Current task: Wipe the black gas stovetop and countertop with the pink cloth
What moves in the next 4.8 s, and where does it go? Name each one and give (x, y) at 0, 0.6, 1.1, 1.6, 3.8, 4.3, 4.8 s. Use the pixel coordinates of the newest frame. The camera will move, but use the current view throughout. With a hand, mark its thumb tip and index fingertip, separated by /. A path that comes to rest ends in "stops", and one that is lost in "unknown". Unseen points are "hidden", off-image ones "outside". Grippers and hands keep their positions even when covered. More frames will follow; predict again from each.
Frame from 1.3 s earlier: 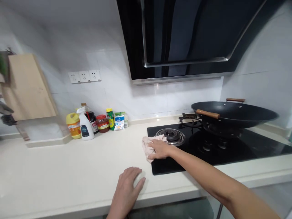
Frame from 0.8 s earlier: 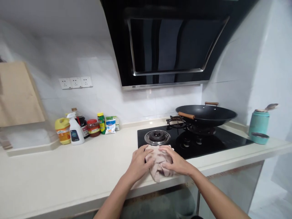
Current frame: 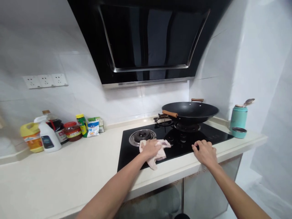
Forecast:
pink cloth: (161, 165) (175, 164) (92, 195) outside (113, 208) outside (86, 214)
right hand: (193, 144)/(195, 147) (194, 146)/(197, 147) (196, 147)/(198, 148) (198, 148)/(199, 149) unknown

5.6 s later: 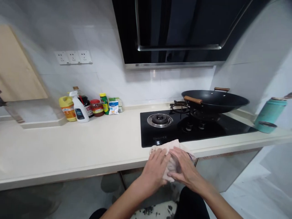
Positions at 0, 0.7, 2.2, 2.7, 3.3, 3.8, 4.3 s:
pink cloth: (171, 158) (160, 154) (168, 152) (219, 143) (225, 127) (175, 138) (153, 131)
left hand: (170, 173)/(170, 154) (127, 145)/(125, 144) (130, 148)/(129, 146) unknown
right hand: (170, 171)/(169, 152) (157, 158)/(153, 155) (169, 167)/(162, 149) (217, 150)/(216, 140) (222, 128)/(224, 126) (173, 143)/(170, 135) (146, 130)/(147, 125)

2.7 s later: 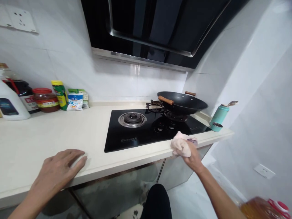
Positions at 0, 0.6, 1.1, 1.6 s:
pink cloth: (182, 145) (189, 129) (144, 142) (122, 134)
right hand: (181, 152)/(181, 142) (187, 130)/(188, 128) (141, 147)/(139, 139) (113, 134)/(115, 127)

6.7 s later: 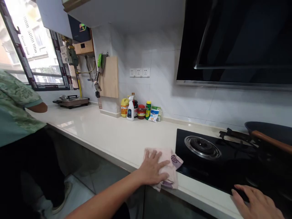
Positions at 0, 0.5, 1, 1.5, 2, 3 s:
pink cloth: (162, 167) (150, 165) (116, 147) (126, 136) (159, 160) (158, 128)
left hand: (168, 177)/(168, 161) (149, 176)/(152, 160) (120, 150)/(115, 139) (135, 136)/(132, 130) (163, 167)/(164, 155) (164, 128)/(161, 125)
right hand: (235, 193)/(236, 187) (236, 192)/(237, 188) (235, 193)/(236, 188) (234, 191)/(233, 185) (234, 192)/(234, 186) (242, 197)/(238, 186)

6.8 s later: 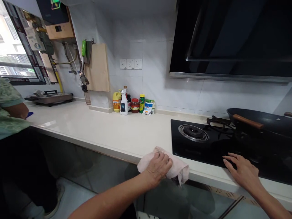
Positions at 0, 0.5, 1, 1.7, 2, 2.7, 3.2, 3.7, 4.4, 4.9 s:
pink cloth: (165, 166) (183, 172) (192, 173) (191, 172) (191, 171) (181, 169) (165, 165) (161, 163) (159, 148) (180, 139)
left hand: (167, 174)/(170, 161) (186, 172)/(187, 166) (200, 176)/(200, 169) (182, 183)/(187, 164) (175, 179)/(181, 162) (164, 173)/(164, 160) (139, 141)/(139, 140) stops

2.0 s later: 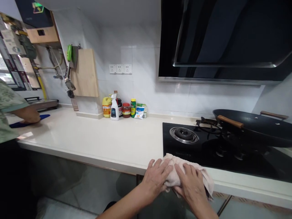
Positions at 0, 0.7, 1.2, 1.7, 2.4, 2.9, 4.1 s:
pink cloth: (182, 175) (172, 173) (157, 172) (152, 170) (150, 153) (171, 143) (168, 164)
left hand: (167, 185)/(172, 167) (155, 180)/(155, 166) (129, 147)/(129, 146) (129, 148)/(130, 148) stops
right hand: (175, 184)/(175, 166) (168, 184)/(167, 163) (151, 179)/(153, 160) (145, 166)/(150, 162) (150, 144)/(152, 144) (164, 144)/(167, 141) (158, 169)/(160, 162)

